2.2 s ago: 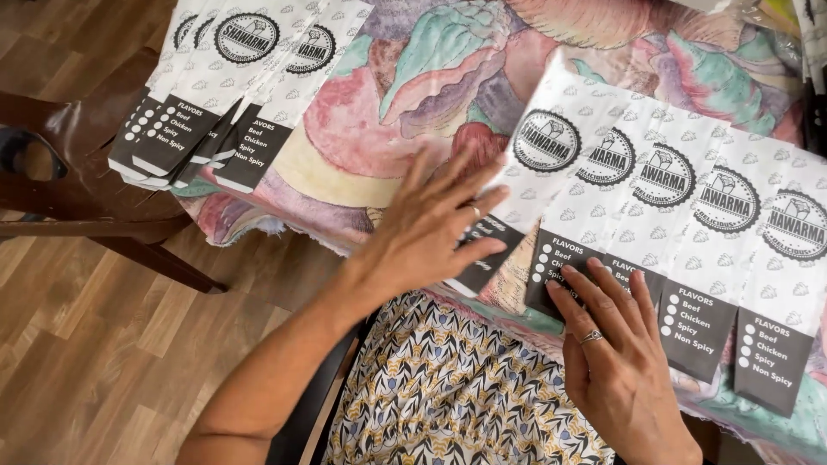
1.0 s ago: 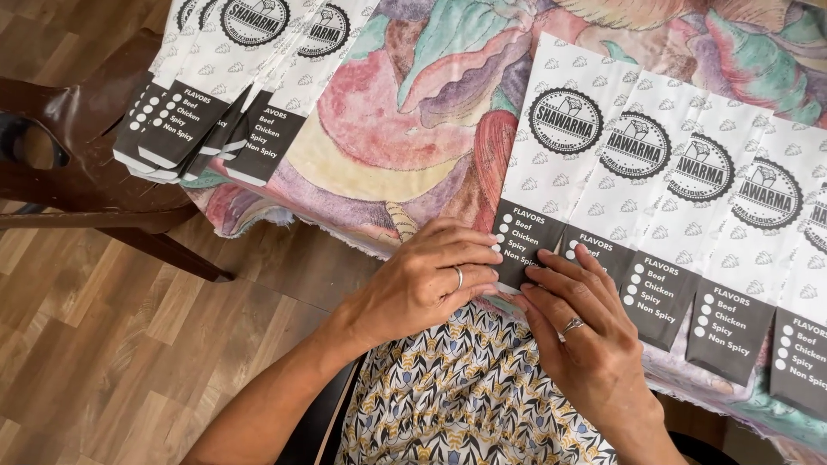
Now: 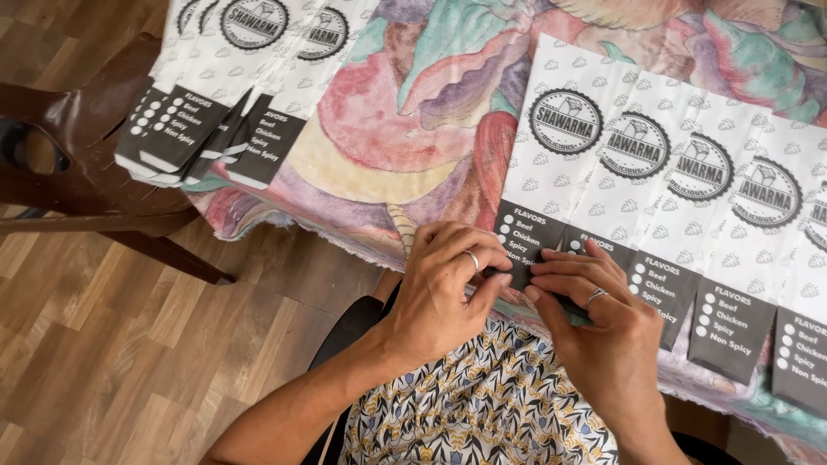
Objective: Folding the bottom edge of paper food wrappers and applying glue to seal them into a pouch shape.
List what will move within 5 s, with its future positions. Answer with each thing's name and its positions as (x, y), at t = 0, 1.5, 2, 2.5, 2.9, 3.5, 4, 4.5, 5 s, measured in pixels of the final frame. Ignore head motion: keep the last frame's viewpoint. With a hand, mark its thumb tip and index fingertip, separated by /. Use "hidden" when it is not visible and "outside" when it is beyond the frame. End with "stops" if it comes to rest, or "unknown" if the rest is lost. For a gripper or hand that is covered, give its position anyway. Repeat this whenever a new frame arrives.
black and white shawarma wrapper: (301, 78) (490, 142) (490, 151) (485, 149) (484, 145) (476, 145) stops
black and white shawarma wrapper: hidden (299, 84) (299, 84) (299, 84) (299, 84) (288, 81) (417, 120) (415, 120) (408, 121)
left hand: (506, 276)/(504, 267) (477, 210)/(506, 168) (468, 265)/(460, 240) (440, 263)/(447, 251) (448, 248)/(443, 246) (336, 162)/(298, 112) (467, 241)/(430, 160) (381, 243)/(382, 212) (379, 233)/(385, 223)
right hand: (529, 288)/(533, 286) (540, 304)/(521, 265) (507, 302)/(500, 270) (458, 279)/(458, 271) (459, 258)/(466, 260) (465, 266)/(461, 261) (460, 274)/(448, 251) (420, 259)/(422, 238) (395, 244)/(398, 242)

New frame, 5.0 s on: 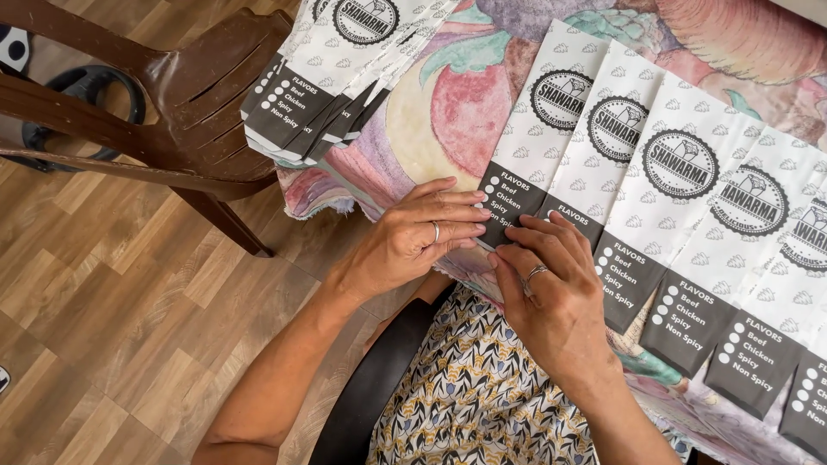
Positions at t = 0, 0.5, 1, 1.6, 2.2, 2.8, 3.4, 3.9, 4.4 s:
black and white shawarma wrapper: (339, 54) (339, 54) (339, 54) (480, 119) (494, 111) stops
black and white shawarma wrapper: hidden hidden hidden (360, 53) (360, 53) (360, 53) (360, 53) (359, 50) (434, 74)
left hand: (474, 240)/(487, 231) (479, 223)/(481, 220) (457, 222)/(480, 218) (470, 180)/(457, 141) (472, 160)/(493, 124) (427, 216)/(429, 203) (440, 209)/(432, 194) (353, 117)/(332, 82) (427, 141)/(409, 126)
right hand: (494, 254)/(499, 253) (500, 248)/(503, 247) (505, 251)/(504, 243) (501, 253)/(495, 222) (505, 256)/(505, 220) (441, 227)/(447, 219) (461, 220)/(455, 219) stops

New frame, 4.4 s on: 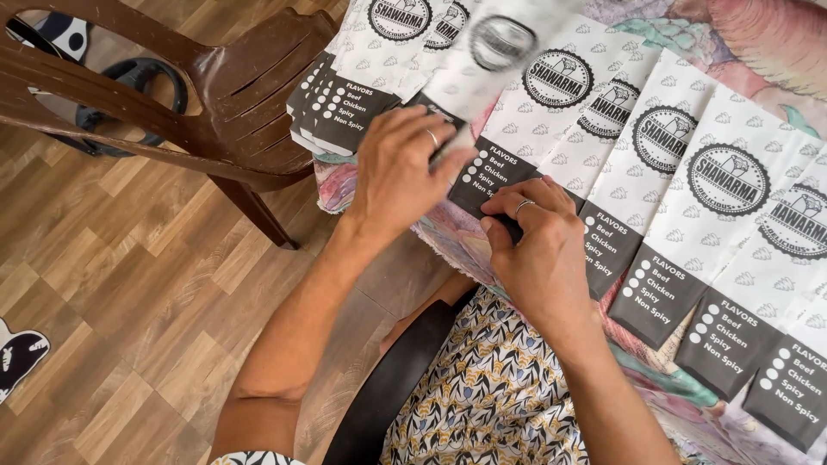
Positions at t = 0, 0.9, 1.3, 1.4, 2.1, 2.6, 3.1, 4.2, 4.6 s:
black and white shawarma wrapper: (473, 78) (482, 79) (474, 83) (476, 82) (481, 87) (481, 86) (485, 92) hidden hidden
left hand: (461, 143)/(444, 128) (434, 153)/(438, 142) (413, 175)/(418, 169) (413, 173)/(417, 170) (419, 161)/(416, 166) (412, 161)/(420, 157) (400, 157)/(419, 151) outside outside
right hand: (486, 222)/(485, 215) (483, 203)/(473, 183) (431, 192)/(438, 184) (433, 190)/(437, 186) (442, 187)/(449, 193) (440, 183)/(448, 182) (427, 186)/(440, 185) outside outside

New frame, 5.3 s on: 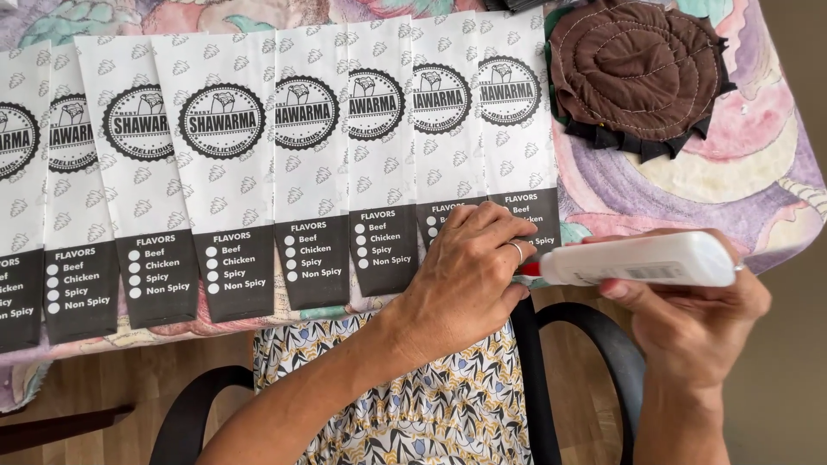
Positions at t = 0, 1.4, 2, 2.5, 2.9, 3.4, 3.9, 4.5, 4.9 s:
white glue bottle with red tip: (633, 260) (673, 266) (701, 269) (586, 263) (585, 266) (555, 265) (635, 260) (454, 260) (545, 257)
left hand: (526, 287)/(529, 250) (506, 251)/(530, 246) (491, 246)/(523, 234) (462, 298)/(465, 251) (473, 300)/(467, 254) (444, 263)/(466, 248) (413, 257)/(421, 255) (383, 309)/(386, 268) (394, 290)/(390, 266)
right hand: (604, 291)/(645, 250) (654, 290)/(707, 273) (694, 283)/(744, 265) (563, 292)/(628, 274) (571, 291)/(654, 281) (537, 292)/(621, 272) (616, 282)/(690, 279) (438, 288)/(475, 263) (528, 282)/(607, 266)

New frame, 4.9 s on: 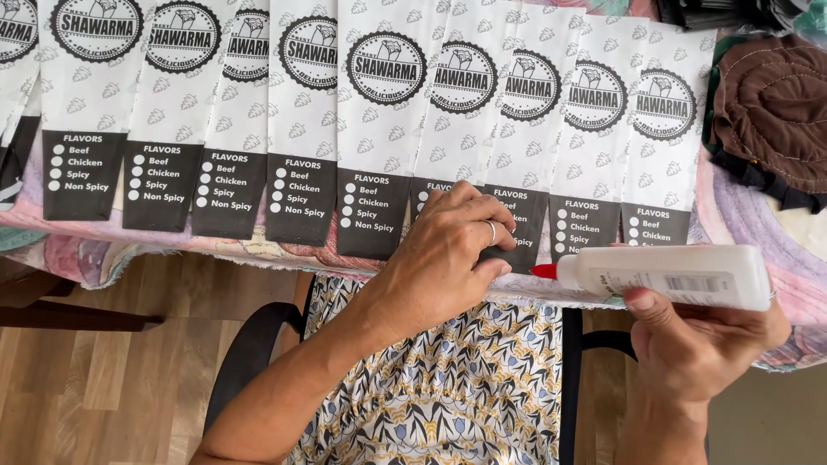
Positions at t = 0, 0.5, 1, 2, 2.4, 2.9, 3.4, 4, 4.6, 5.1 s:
white glue bottle with red tip: (662, 275) (628, 268) (599, 258) (564, 256) (563, 258) (509, 237) (459, 234) (446, 234) (473, 219) (348, 203)
left hand: (507, 269)/(509, 245) (482, 248)/(510, 244) (446, 243)/(448, 229) (440, 255)/(446, 232) (419, 243)/(445, 230) (373, 263)/(377, 224) (372, 276)/(379, 227) (348, 244)/(375, 224) (307, 223)/(303, 201) (282, 259)/(293, 217)
right hand: (633, 296)/(734, 299) (604, 288)/(699, 291) (577, 283)/(672, 274) (545, 281)/(621, 275) (541, 285)/(632, 280) (491, 263)/(561, 240) (447, 260)/(503, 247) (427, 259)/(479, 246) (458, 242)/(533, 236) (327, 228)/(363, 204)

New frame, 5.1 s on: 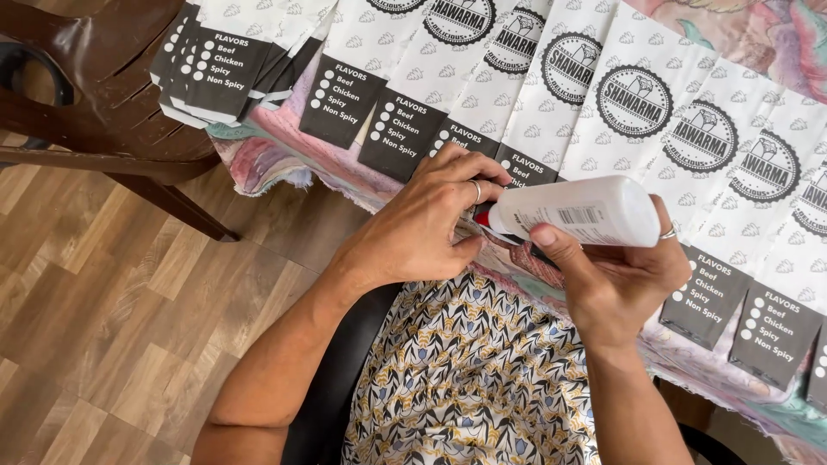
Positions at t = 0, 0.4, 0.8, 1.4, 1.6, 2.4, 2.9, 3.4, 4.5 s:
white glue bottle with red tip: (572, 212) (655, 244) (578, 214) (596, 201) (547, 187) (551, 189) (564, 200) (560, 200) (495, 149)
black and white shawarma wrapper: (549, 114) (546, 114) (548, 115) (526, 105) stops
black and white shawarma wrapper: (492, 89) (492, 89) (492, 89) (493, 85) (491, 86) (487, 90) (485, 90) (483, 93) (475, 91)
left hand: (475, 238)/(503, 205) (492, 224)/(506, 197) (472, 206)/(505, 197) (443, 180)/(441, 167) (427, 200)/(438, 167) (434, 196)/(437, 174) (410, 175)/(438, 168) (429, 192)/(434, 176) (391, 163)/(387, 144)
right hand: (541, 227)/(584, 218) (618, 255)/(670, 247) (547, 227)/(592, 215) (566, 217)/(628, 211) (519, 198)/(567, 178) (518, 198)/(569, 183) (530, 208)/(570, 204) (528, 208)/(584, 198) (465, 165)/(511, 144)

